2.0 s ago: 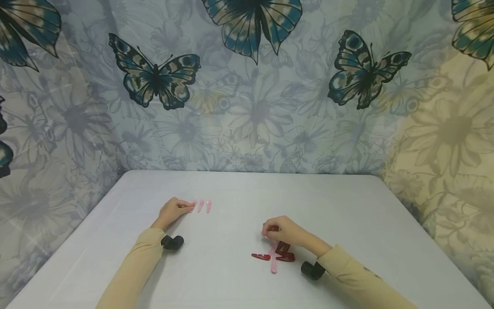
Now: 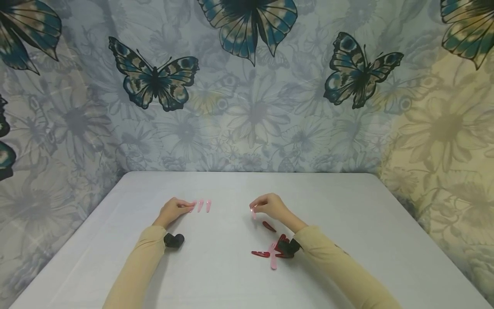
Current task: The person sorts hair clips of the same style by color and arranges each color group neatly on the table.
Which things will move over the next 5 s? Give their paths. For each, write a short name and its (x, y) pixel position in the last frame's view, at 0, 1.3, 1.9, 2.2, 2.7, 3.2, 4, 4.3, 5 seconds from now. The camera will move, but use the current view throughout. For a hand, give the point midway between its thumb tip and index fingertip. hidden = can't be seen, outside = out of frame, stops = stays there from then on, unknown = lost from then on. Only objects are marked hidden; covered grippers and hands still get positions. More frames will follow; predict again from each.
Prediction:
pink hair clip: (253, 213) (228, 205) (220, 204) (218, 205) stops
right hand: (258, 209) (234, 200) (228, 200) (225, 200) (224, 203) stops

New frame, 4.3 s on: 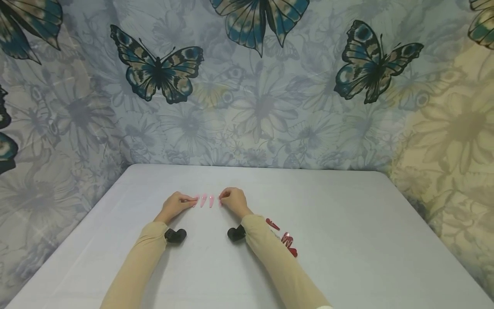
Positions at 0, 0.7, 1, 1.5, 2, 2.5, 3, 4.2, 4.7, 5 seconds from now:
right hand: (227, 200) (226, 201) (226, 200) (233, 196) (247, 198) (261, 209) (275, 219) (284, 244) stops

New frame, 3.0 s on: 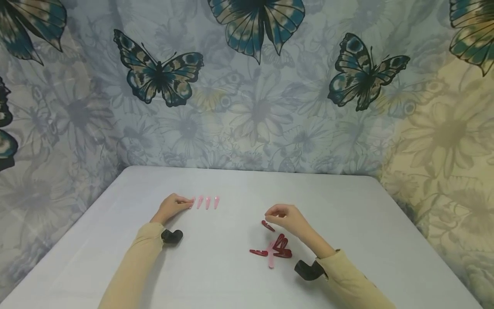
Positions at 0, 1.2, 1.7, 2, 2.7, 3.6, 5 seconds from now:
pink hair clip: (271, 246) (272, 247) (271, 248) (271, 247) (279, 237) (279, 238) (266, 219)
right hand: (271, 219) (279, 244) (279, 247) (279, 246) (284, 232) (283, 232) (269, 215)

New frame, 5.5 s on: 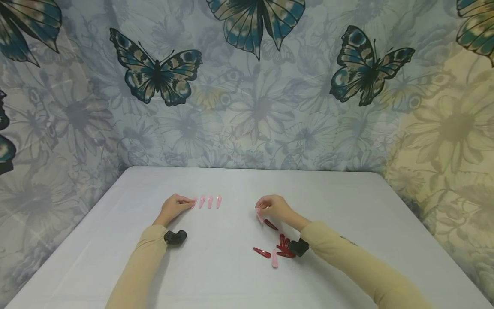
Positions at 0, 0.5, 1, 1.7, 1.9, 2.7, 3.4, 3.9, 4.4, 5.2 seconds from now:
pink hair clip: (259, 216) (253, 211) (250, 208) (237, 206) (235, 205) (230, 202) stops
right hand: (264, 211) (259, 206) (255, 203) (245, 203) (242, 202) (236, 202) stops

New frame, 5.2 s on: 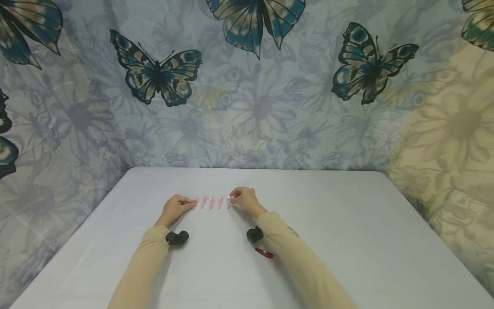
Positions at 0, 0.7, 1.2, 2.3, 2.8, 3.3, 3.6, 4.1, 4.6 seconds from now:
right hand: (236, 199) (250, 196) (260, 205) (281, 248) (281, 258) (282, 257) (280, 257) (280, 262) (283, 264)

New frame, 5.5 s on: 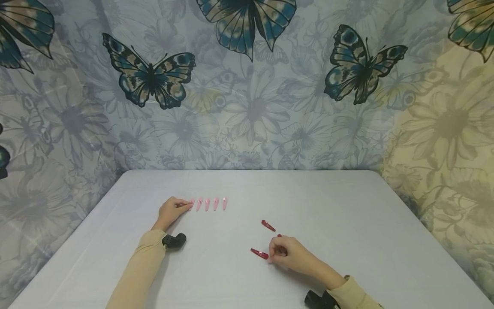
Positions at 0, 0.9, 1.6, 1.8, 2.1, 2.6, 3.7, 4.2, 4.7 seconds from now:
pink hair clip: (271, 260) (272, 257) (273, 252) (274, 251) (274, 244) (264, 231) (244, 210) (243, 190) (235, 200)
right hand: (277, 261) (275, 254) (277, 249) (278, 247) (279, 241) (268, 229) (249, 208) (248, 187) (241, 194)

